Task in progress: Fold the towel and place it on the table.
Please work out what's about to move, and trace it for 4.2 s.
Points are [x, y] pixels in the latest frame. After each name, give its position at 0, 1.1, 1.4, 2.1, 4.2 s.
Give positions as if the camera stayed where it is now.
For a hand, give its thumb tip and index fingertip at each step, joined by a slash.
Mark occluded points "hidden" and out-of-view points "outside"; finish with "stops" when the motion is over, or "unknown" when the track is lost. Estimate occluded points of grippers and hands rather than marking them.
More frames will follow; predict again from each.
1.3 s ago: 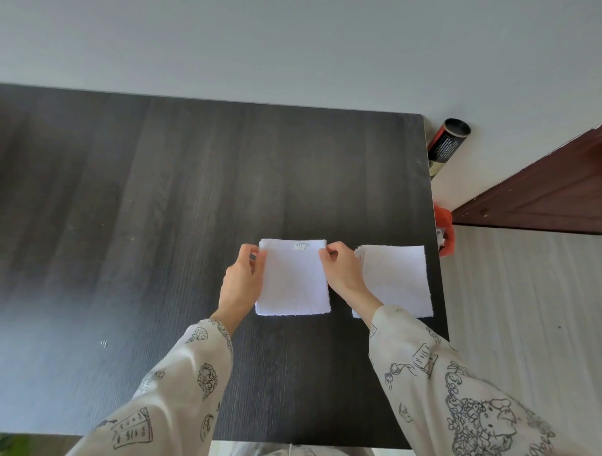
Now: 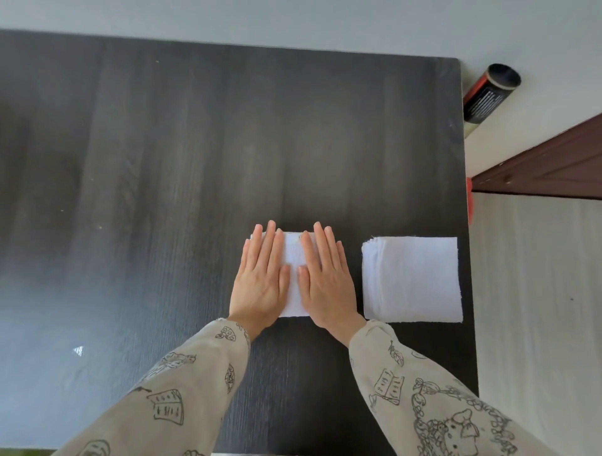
folded white towel stack with label: [293, 275] [293, 275] [293, 275] [293, 275] [299, 118]
plain folded white towel stack: [412, 279] [412, 279] [412, 279] [407, 282] [377, 116]
left hand: [283, 261]/[274, 230] [404, 274]/[391, 240] [405, 274]/[398, 237] [382, 258]/[363, 243] [285, 122]/[288, 139]
right hand: [304, 259]/[308, 232] [412, 265]/[417, 238] [424, 258]/[433, 227] [452, 254]/[414, 267] [382, 134]/[375, 145]

